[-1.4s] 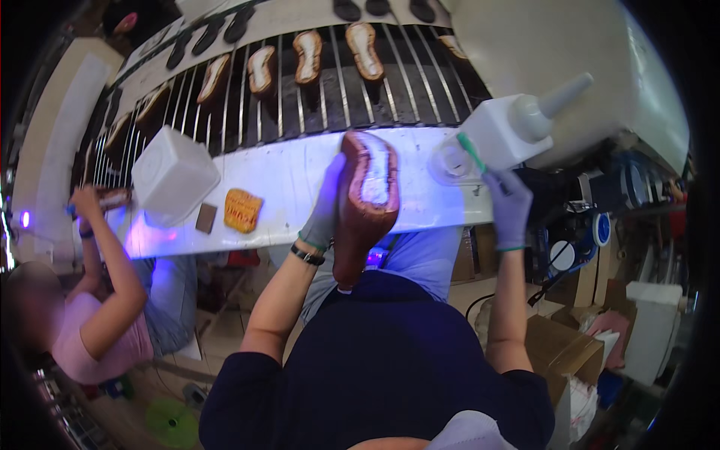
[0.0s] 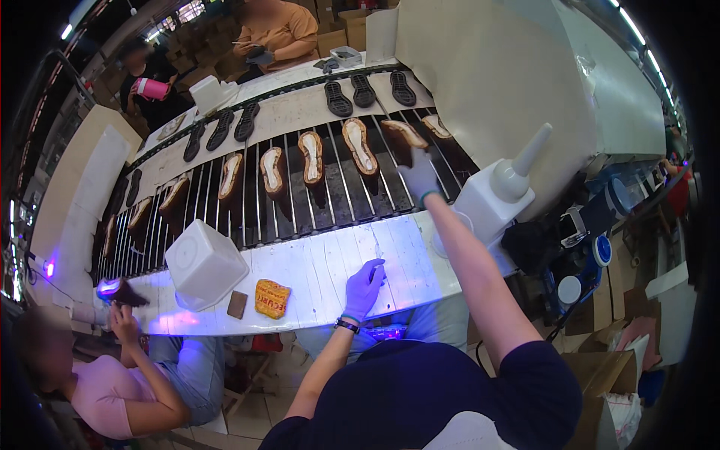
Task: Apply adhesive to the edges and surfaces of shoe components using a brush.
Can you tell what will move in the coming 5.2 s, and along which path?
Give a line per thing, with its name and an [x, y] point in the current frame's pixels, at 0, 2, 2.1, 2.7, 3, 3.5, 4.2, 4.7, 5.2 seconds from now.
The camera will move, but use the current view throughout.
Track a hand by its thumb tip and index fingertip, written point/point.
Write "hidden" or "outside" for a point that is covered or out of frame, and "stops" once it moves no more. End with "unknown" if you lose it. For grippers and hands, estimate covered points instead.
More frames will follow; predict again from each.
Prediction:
brown boot with white insole: [403, 141] [442, 195] stops
green toothbrush: hidden [439, 118] [440, 117] [415, 120] [404, 121] [431, 108] [439, 152] [436, 176] [425, 168]
left hand: [381, 269]/[382, 262] [335, 166]/[332, 165] [337, 165]/[334, 164] [318, 192]/[316, 189] [316, 187]/[314, 184] [321, 179]/[318, 176] [336, 186]/[334, 184] [341, 200]/[339, 197] [348, 214]/[346, 211]
right hand: [397, 167]/[414, 147] [457, 144]/[456, 132] [458, 138]/[456, 126] [384, 135]/[385, 130] [392, 107]/[390, 103] [452, 99]/[450, 99] [454, 167]/[452, 159] [447, 192]/[440, 184] [439, 186]/[436, 173]

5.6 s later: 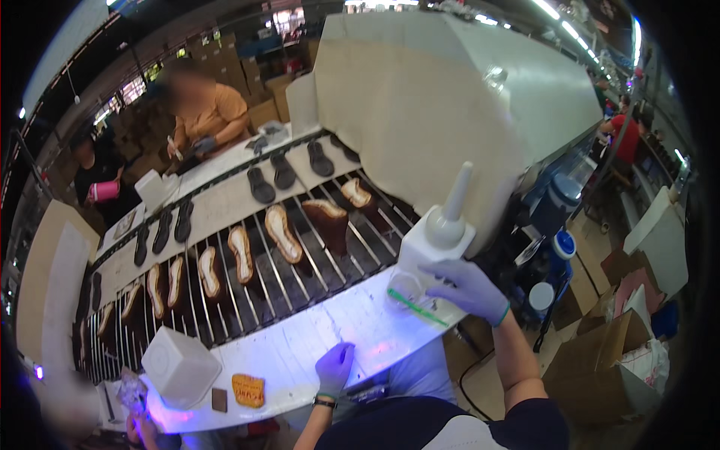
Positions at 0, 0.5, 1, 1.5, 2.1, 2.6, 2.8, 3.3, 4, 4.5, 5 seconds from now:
green toothbrush: [416, 307] [416, 307] [416, 307] [416, 307] [483, 295] [466, 284] [436, 275] [424, 289] [425, 297] [427, 301] [426, 310]
glue-covered cardboard piece: [496, 81] [496, 81] [599, 121] [392, 273] [413, 292] [409, 282] [406, 281] [406, 287] stops
left hand: [351, 346]/[350, 344] [360, 382]/[358, 379] [392, 376]/[389, 373] [365, 270]/[375, 263] [388, 276]/[395, 276] [386, 258]/[391, 258] [386, 259]/[389, 259] [386, 264]/[384, 272] [391, 268]/[390, 269] stops
right hand: [432, 288]/[429, 263] [489, 78]/[503, 64] [599, 135]/[602, 133] [400, 318]/[400, 308] [481, 311]/[489, 302] [472, 298]/[469, 288] [438, 286]/[439, 274] [425, 307]/[427, 296] [429, 317]/[432, 304] [430, 323]/[433, 312] [430, 332]/[432, 321]

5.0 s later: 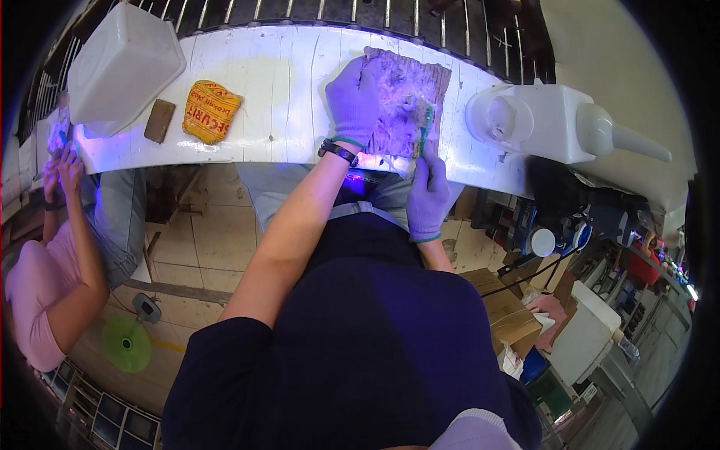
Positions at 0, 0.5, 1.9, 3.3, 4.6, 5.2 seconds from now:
green toothbrush: [424, 135] [419, 151] [448, 157] [442, 118] [425, 159] [435, 151]
right hand: [421, 164]/[426, 148] [423, 172]/[424, 156] [455, 178]/[458, 162] [445, 140]/[445, 130] [431, 182]/[429, 165] [449, 175]/[451, 160]

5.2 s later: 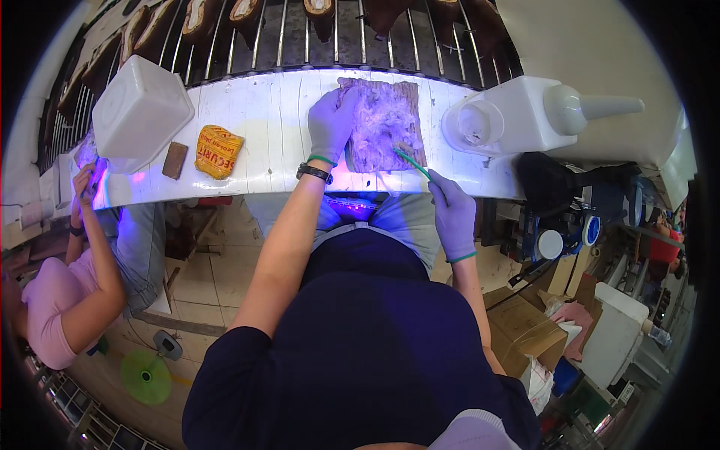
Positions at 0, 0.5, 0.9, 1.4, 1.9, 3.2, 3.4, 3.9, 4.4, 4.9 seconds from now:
green toothbrush: [417, 166] [437, 160] [390, 128] [358, 121] [353, 130] [360, 139] [363, 149] [370, 170] [408, 154] [377, 160]
glue-covered cardboard piece: [380, 125] [379, 126] [360, 113] [358, 112] [359, 117] [363, 117] [364, 118] [366, 123] [359, 111] [357, 112]
left hand: [355, 93]/[350, 99] [349, 94]/[347, 100] [328, 85]/[333, 90] [323, 81]/[327, 91] [321, 88]/[324, 103] [325, 93]/[327, 103] [325, 93]/[328, 102] [331, 95]/[331, 96] [316, 91]/[317, 91] [312, 100]/[313, 98]
right hand: [435, 186]/[434, 172] [446, 181]/[444, 167] [410, 154]/[410, 138] [376, 160]/[369, 130] [370, 171]/[362, 145] [378, 179]/[371, 154] [377, 189]/[372, 164] [389, 197]/[386, 178] [419, 171]/[413, 159] [387, 185]/[385, 171]

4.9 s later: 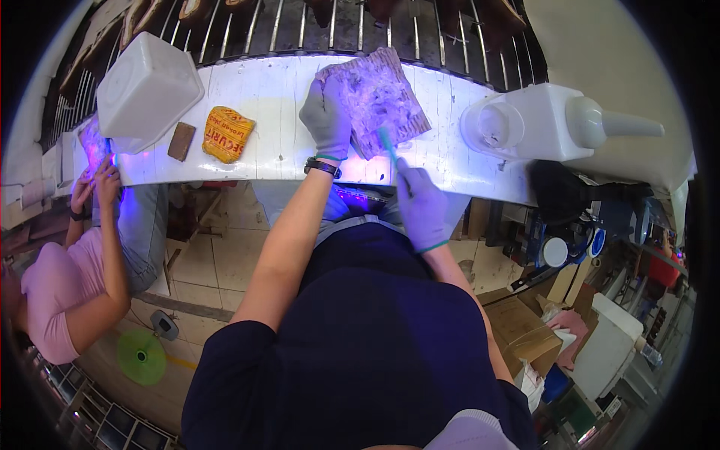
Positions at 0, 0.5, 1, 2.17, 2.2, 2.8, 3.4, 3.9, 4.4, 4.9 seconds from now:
green toothbrush: [391, 153] [430, 137] [384, 156] [445, 151] [445, 151] [453, 126] [443, 108] [446, 104] [448, 90] [467, 100]
glue-covered cardboard piece: [374, 102] [376, 101] [377, 101] [369, 88] [372, 87] [410, 92] [408, 95] [417, 87] [422, 83] [439, 92]
left hand: [328, 87]/[329, 85] [330, 92]/[331, 88] [332, 91]/[332, 88] [344, 81]/[338, 59] [350, 82]/[344, 56] [397, 123]/[402, 83] [415, 137]/[402, 86] [389, 102]/[400, 75] [407, 115]/[414, 89] [450, 132]/[454, 105]
right hand: [399, 180]/[398, 165] [432, 159]/[435, 152] [412, 174]/[414, 162] [453, 168]/[452, 164] [455, 169]/[454, 163] [469, 155]/[471, 140] [464, 135]/[463, 120] [462, 127]/[459, 117] [464, 115]/[464, 110] [475, 144]/[477, 131]

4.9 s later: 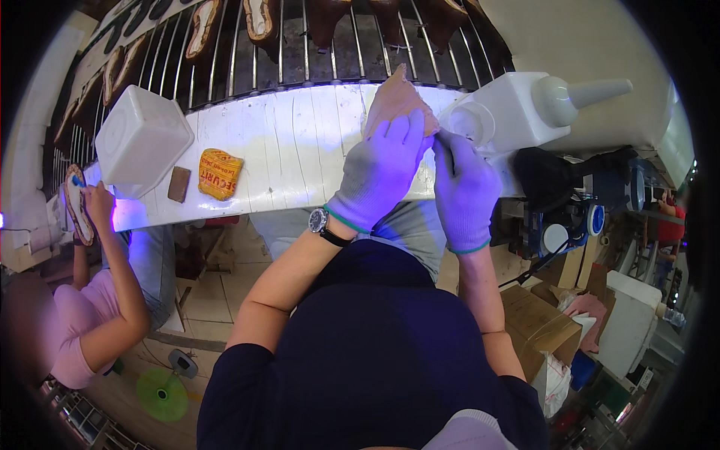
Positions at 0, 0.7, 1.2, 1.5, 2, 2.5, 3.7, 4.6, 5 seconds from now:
green toothbrush: [427, 107] [453, 115] [437, 112] [433, 125] [443, 129] [443, 117] hidden [421, 145] [430, 159]
glue-covered cardboard piece: [398, 106] [390, 96] [391, 98] [383, 95] [332, 117] [317, 114] hidden hidden hidden
left hand: [415, 141]/[414, 115] [399, 120]/[393, 99] [398, 125]/[392, 100] [384, 123]/[380, 94] [313, 115]/[312, 106] [237, 114]/[260, 106] [294, 167]/[297, 152] [318, 126]/[342, 125] [372, 46]/[387, 51]
right hand: [439, 147]/[440, 135] [469, 143]/[464, 133] [443, 141]/[432, 134] [446, 142]/[429, 140] [454, 146]/[435, 142] [435, 133]/[416, 137] unknown

